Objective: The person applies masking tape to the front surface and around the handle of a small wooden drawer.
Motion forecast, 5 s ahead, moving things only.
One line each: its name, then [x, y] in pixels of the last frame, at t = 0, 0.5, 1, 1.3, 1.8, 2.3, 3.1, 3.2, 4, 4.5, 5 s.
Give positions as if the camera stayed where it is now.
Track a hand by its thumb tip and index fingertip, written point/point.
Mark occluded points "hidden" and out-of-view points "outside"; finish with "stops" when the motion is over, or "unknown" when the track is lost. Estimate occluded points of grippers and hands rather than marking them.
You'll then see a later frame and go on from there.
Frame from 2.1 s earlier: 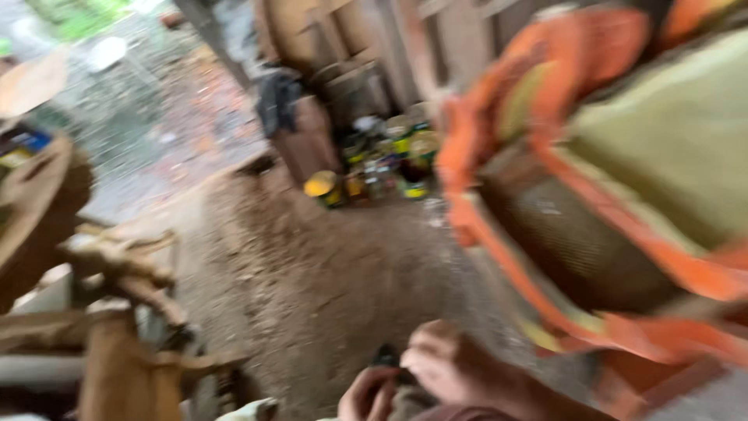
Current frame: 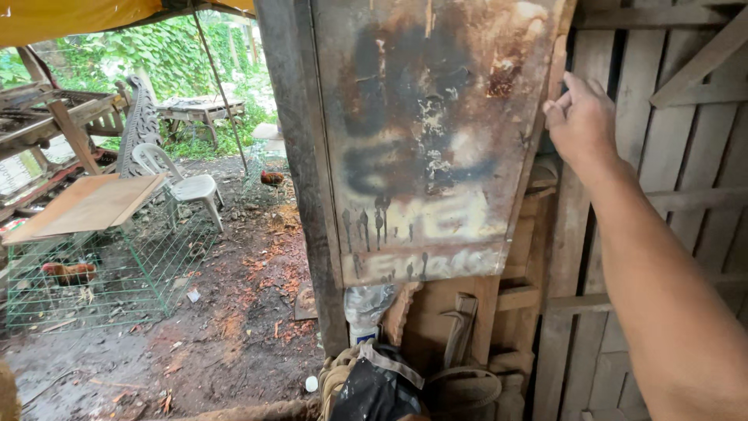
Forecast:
stained wooden cabinet door: [430, 129] [433, 123] [430, 124] [446, 121] [321, 196] [206, 160] stops
green angle grinder with coiled cord: hidden hidden hidden hidden [455, 79] [399, 67] [441, 29] [444, 30] [451, 20] [436, 27] [426, 41]
left hand: [432, 414]/[433, 412] [427, 413]/[430, 409] [437, 409]/[438, 400] [452, 387]/[449, 366] [399, 374]/[336, 368] [365, 315]/[359, 288] [393, 101]/[392, 85] [387, 78]/[390, 60] [363, 61]/[359, 58] [373, 72]/[373, 54] [372, 27]/[364, 35]
right hand: [549, 105]/[566, 79] [552, 88]/[572, 80] [516, 129]/[536, 138] [544, 164]/[548, 170] [451, 289]/[453, 280] [393, 104]/[406, 82] [437, 73]/[447, 60] [438, 79]/[450, 69] [437, 79]/[446, 62] [424, 92]/[438, 73] [416, 100]/[429, 74]

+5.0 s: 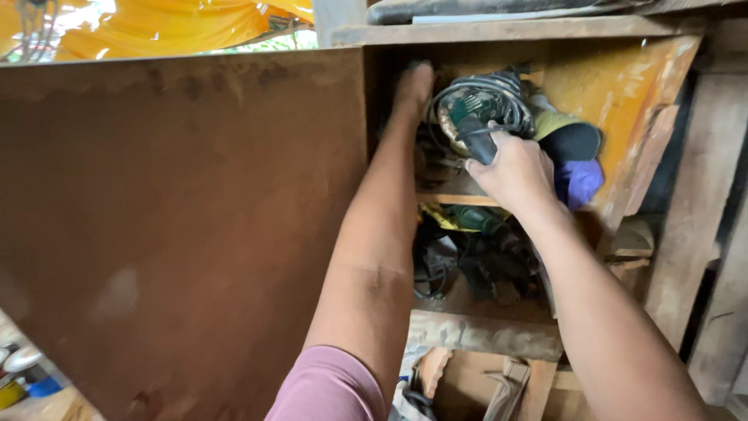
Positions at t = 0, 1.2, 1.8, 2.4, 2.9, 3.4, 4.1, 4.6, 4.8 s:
stained wooden cabinet door: [193, 234] [193, 234] [193, 234] [193, 234] [193, 234] [193, 234] [372, 295] [372, 300] [372, 301]
green angle grinder with coiled cord: [477, 119] [487, 137] [452, 158] [452, 158] [452, 158] [452, 158] hidden hidden hidden
roll of masking tape: hidden [407, 110] [410, 108] [414, 107] [489, 124] [579, 310] outside outside outside
left hand: [439, 74]/[431, 80] [396, 106]/[400, 106] [427, 85]/[416, 85] [427, 189]/[401, 158] outside [236, 396]/[223, 380] outside unknown
right hand: [469, 165]/[489, 136] [465, 166]/[482, 137] [421, 147]/[432, 123] [419, 114]/[426, 116] [490, 155]/[499, 143] [574, 312]/[584, 310] outside outside outside

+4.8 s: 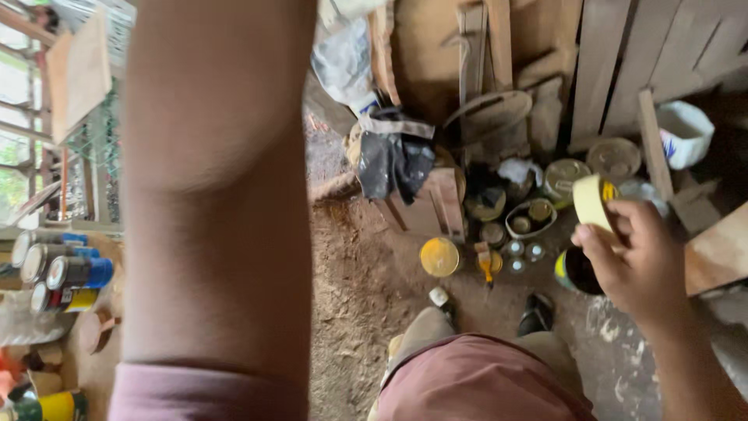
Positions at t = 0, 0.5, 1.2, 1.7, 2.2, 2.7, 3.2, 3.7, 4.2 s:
stained wooden cabinet door: [176, 26] [237, 38] [237, 38] [237, 38] [237, 38] outside outside outside outside
roll of masking tape: [597, 207] [492, 324] [460, 326] [479, 303] [499, 235] [537, 212] [629, 155] [607, 138] outside
small folded whitish sandpaper piece: [438, 296] [437, 297] [436, 298] [450, 303] [454, 261] [485, 209] [559, 146] [558, 140] outside
right hand: [582, 228]/[599, 211] [496, 316]/[502, 322] [449, 323]/[459, 322] [470, 311]/[476, 302] [483, 253]/[487, 246] [509, 218]/[516, 211] [580, 163]/[592, 148] [564, 147]/[574, 131] outside

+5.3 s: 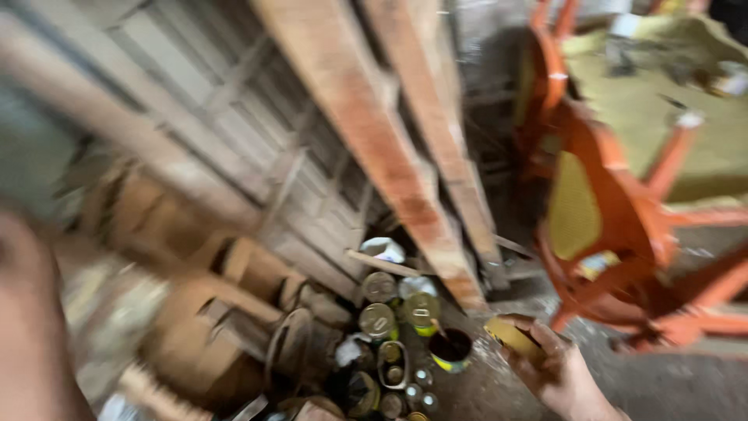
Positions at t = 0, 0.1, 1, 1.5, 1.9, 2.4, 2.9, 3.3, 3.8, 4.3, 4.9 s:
roll of masking tape: [514, 338] [548, 346] outside outside outside outside outside outside outside outside outside
left hand: [130, 296]/[63, 307] [243, 303]/[205, 303] outside outside outside outside outside outside outside outside outside
right hand: [509, 353]/[505, 321] [538, 359]/[538, 327] outside outside outside outside outside outside outside outside outside

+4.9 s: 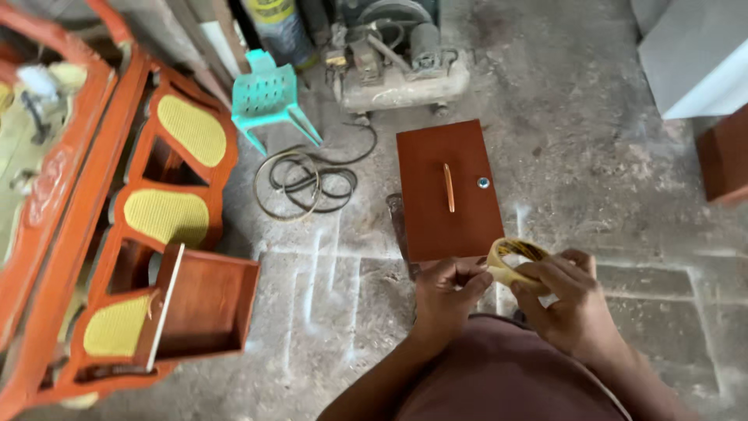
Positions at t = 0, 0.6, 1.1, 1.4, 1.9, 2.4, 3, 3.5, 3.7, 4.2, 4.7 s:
roll of masking tape: [521, 265] [567, 202] [557, 206] [552, 221] [556, 221] [514, 222] [482, 228] [483, 238] [435, 228] [424, 233] [424, 233]
small torn piece of masking tape: hidden hidden hidden hidden hidden [447, 220] [407, 235] [390, 228] [376, 231] [404, 239] [497, 224]
left hand: [487, 275]/[483, 276] [520, 243]/[508, 230] [524, 236]/[519, 228] [528, 242]/[525, 240] [510, 244]/[512, 249] [440, 227]/[449, 223] [407, 242]/[409, 234] [397, 245]/[392, 228] [384, 249]/[378, 232] [406, 248]/[404, 238] [499, 231]/[493, 218]
right hand: [516, 282]/[519, 271] [558, 238]/[560, 227] [543, 240]/[542, 231] [537, 249]/[541, 239] [537, 247]/[544, 248] [508, 245]/[510, 239] [481, 250]/[481, 240] [476, 256]/[477, 252] [439, 248]/[437, 243] [445, 247]/[445, 234] [504, 229]/[507, 220]

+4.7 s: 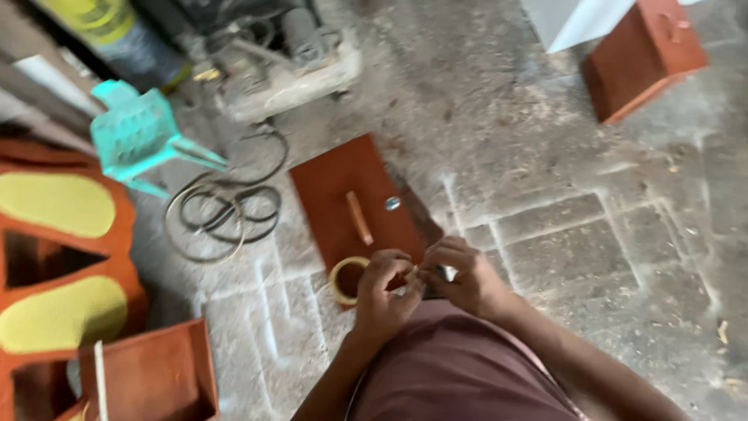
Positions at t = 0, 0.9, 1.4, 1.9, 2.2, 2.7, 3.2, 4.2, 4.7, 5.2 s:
small torn piece of masking tape: [415, 274] [453, 230] [425, 235] [406, 216] [404, 204] stops
left hand: [419, 280]/[409, 268] [450, 240]/[445, 235] [420, 236]/[420, 239] [401, 219]/[399, 222] [383, 215]/[379, 215] [386, 209]/[385, 210] [391, 212]/[393, 208] [391, 206]/[391, 203] [391, 202]/[395, 198] [392, 205]/[393, 206]
right hand: [424, 277]/[424, 269] [463, 235]/[464, 232] [434, 239]/[438, 237] [411, 213]/[414, 215] [408, 199]/[414, 199] [400, 202]/[407, 204] [404, 202]/[409, 202] stops

